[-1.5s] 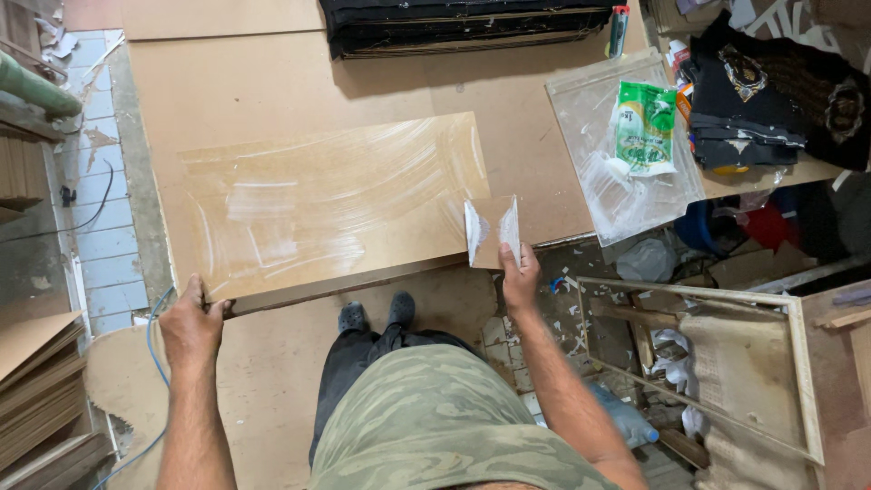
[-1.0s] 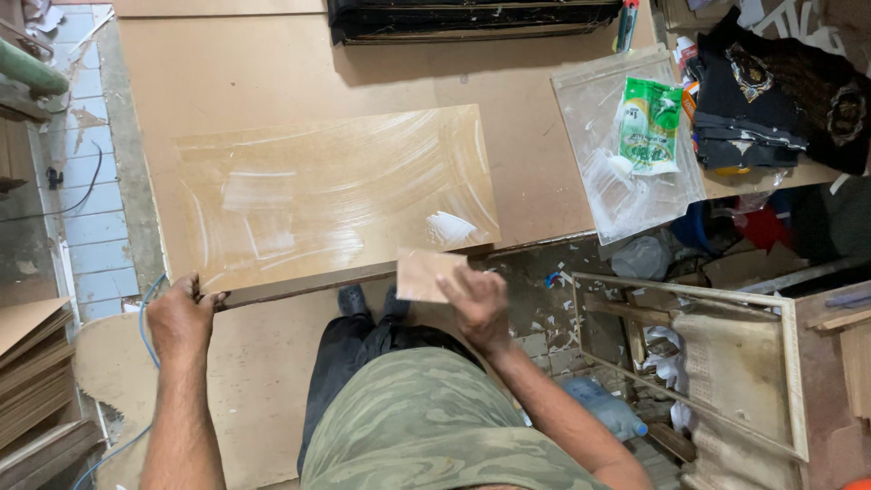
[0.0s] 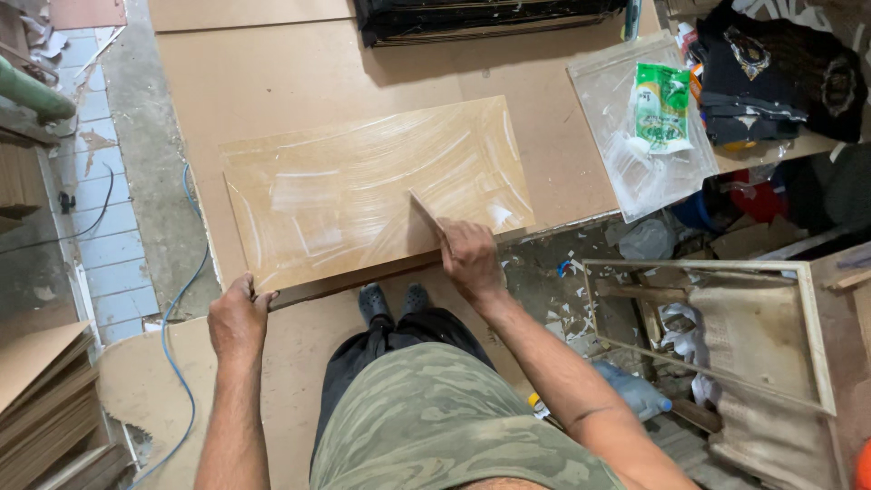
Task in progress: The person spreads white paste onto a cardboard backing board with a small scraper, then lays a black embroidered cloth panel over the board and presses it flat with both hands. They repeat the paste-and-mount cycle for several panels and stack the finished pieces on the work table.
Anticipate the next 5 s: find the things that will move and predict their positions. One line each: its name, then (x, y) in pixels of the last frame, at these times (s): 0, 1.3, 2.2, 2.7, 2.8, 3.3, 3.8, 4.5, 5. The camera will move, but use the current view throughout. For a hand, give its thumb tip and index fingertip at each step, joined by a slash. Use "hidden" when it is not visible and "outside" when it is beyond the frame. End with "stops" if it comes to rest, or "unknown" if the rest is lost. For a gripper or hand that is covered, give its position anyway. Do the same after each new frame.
small cardboard scraper: (427, 222) (614, 198) stops
tan backing board: (377, 193) (354, 194) (371, 175) stops
black embroidered cloth panel: (789, 71) (789, 71) (789, 71) (839, 50) (831, 49) (848, 50) (818, 101) (707, 242) (465, 199)
left hand: (274, 293)/(250, 276) (300, 264)/(280, 256) unknown
right hand: (441, 234)/(438, 221) (554, 223)/(568, 193) (687, 137)/(691, 150) (810, 47)/(817, 35) (795, 55)/(792, 56) (866, 26)/outside outside outside (777, 239)/(781, 231)

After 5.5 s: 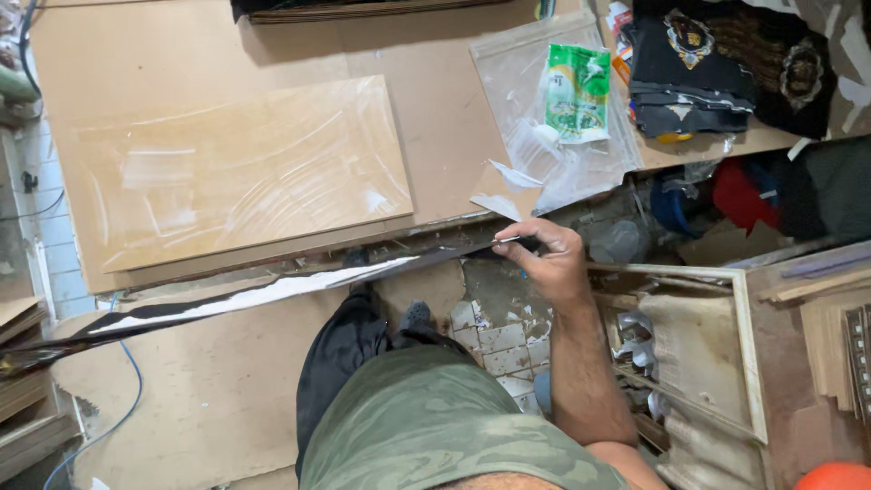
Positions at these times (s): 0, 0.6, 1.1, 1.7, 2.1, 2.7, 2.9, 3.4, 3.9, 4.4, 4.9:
black embroidered cloth panel: (245, 299) (187, 164) (182, 124) (185, 128) (187, 127) (175, 121) (181, 126) (194, 136) (195, 131) (217, 144) (221, 151)
left hand: outside (17, 163)/(10, 156) (59, 111)/(48, 107) (61, 116)/(58, 112) (59, 111)/(57, 107) (42, 102)/(37, 101) (37, 120)/(60, 136) (63, 141)/(79, 154) (38, 136)/(65, 151) (101, 251)/(95, 264) (96, 264)/(95, 267)
right hand: (499, 246)/(501, 236) (389, 103)/(393, 103) (360, 65)/(366, 61) (364, 63)/(371, 63) (364, 61)/(371, 65) (360, 44)/(367, 44) (389, 80)/(381, 93) (392, 113)/(392, 130) (395, 108)/(390, 129) (403, 179)/(410, 189) (409, 197)/(413, 203)

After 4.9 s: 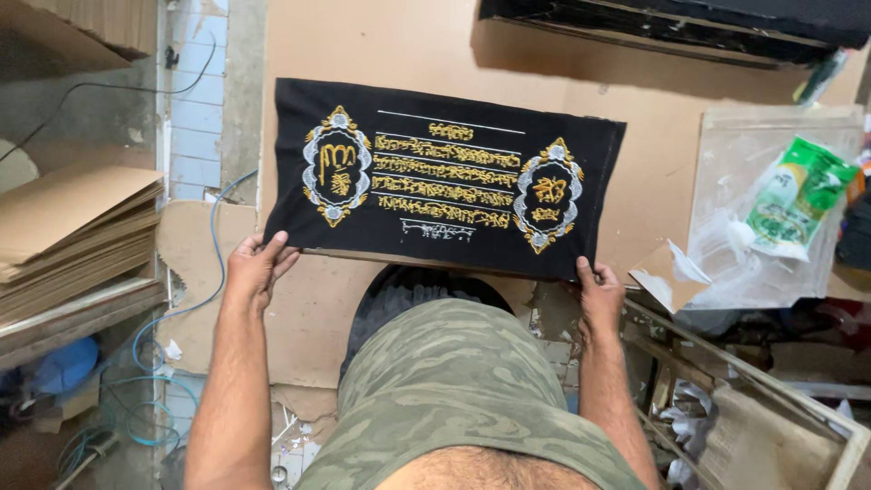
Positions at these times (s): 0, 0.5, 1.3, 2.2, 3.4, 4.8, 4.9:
left hand: (283, 234)/(278, 234) (303, 207)/(273, 176) (374, 172)/(328, 106) (371, 167)/(331, 108) (472, 203)/(448, 141) (604, 246)/(596, 177) (603, 248)/(594, 178)
right hand: (581, 262)/(579, 265) (597, 237)/(624, 227) (527, 174)/(584, 136) (464, 176)/(524, 132) (608, 232)/(599, 240) (635, 112)/(620, 129) (635, 113)/(622, 123)

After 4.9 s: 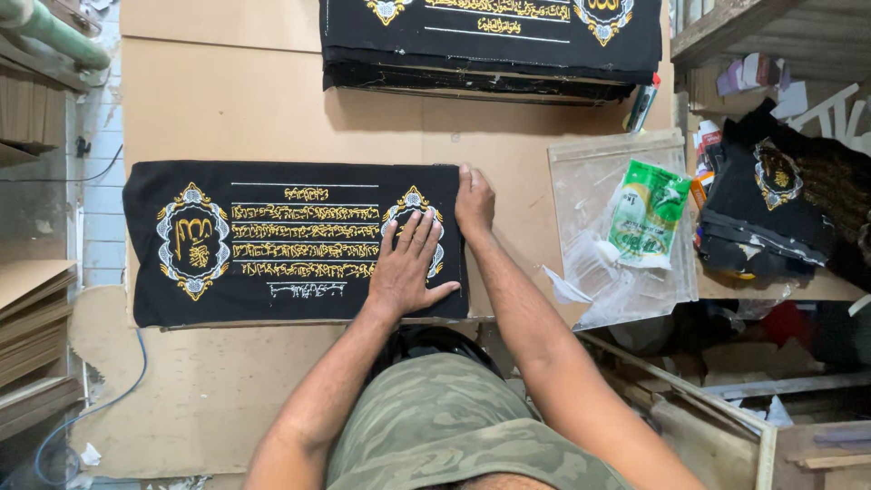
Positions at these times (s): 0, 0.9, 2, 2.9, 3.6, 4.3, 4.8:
black embroidered cloth panel: (299, 242) (294, 236) (256, 248) (250, 243) (258, 234) (264, 235) (265, 239)
left hand: (456, 286)/(435, 223) (406, 242)/(380, 206) (110, 289)/(139, 306) (106, 258)/(121, 251) (103, 145)/(111, 156) (111, 144)/(116, 161) (113, 146)/(120, 162)
right hand: (464, 160)/(462, 169) (409, 233)/(424, 195) (215, 241)/(219, 197) (129, 301)/(140, 232) (122, 297)/(139, 230) (151, 243)/(172, 172) (117, 248)/(128, 176)

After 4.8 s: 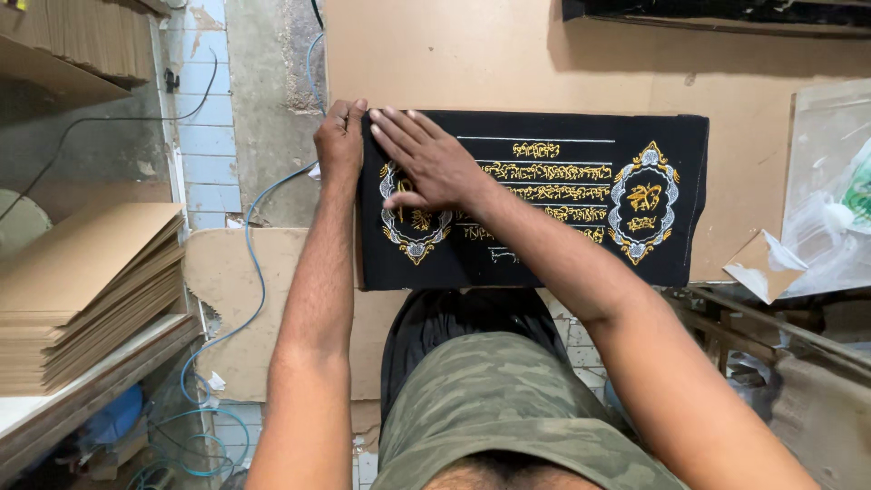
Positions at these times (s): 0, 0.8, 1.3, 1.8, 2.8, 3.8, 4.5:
black embroidered cloth panel: (531, 200) (511, 200) (508, 197) (482, 200) (478, 195) (495, 182) (456, 177)
left hand: (364, 89)/(360, 107) (363, 90)/(358, 117) (359, 97)/(342, 97) (456, 184)/(410, 131) (581, 294)/(530, 235) (575, 301)/(524, 242) (512, 281)/(511, 275)
right hand: (382, 208)/(379, 124) (576, 171)/(646, 123) (443, 338)/(416, 289) (629, 158)/(694, 117) (671, 172)/(740, 129) (664, 336)/(724, 298) (802, 296)/(791, 291)

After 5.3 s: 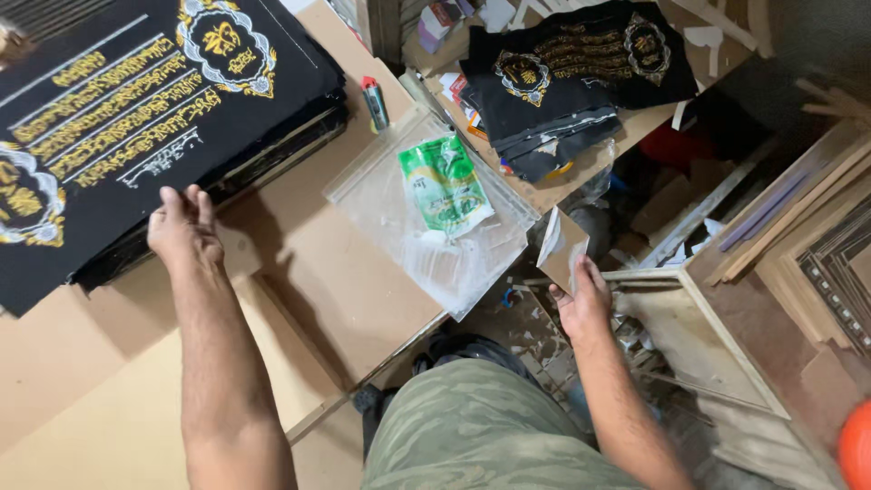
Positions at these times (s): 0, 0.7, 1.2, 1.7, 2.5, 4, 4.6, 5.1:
small cardboard scraper: (562, 250) (433, 243) (429, 258) (381, 358) outside outside outside outside
black embroidered cloth panel: (116, 116) (170, 149) (170, 149) (170, 149) hidden hidden hidden hidden
tan backing board: (150, 395) (150, 395) (150, 395) (121, 474) outside outside outside outside
left hand: (164, 183)/(174, 187) (363, 250)/(362, 250) (206, 360)/(206, 356) outside outside outside outside outside
right hand: (582, 258)/(577, 250) (461, 253)/(446, 237) (445, 278)/(434, 260) (387, 377)/(380, 367) outside outside outside outside

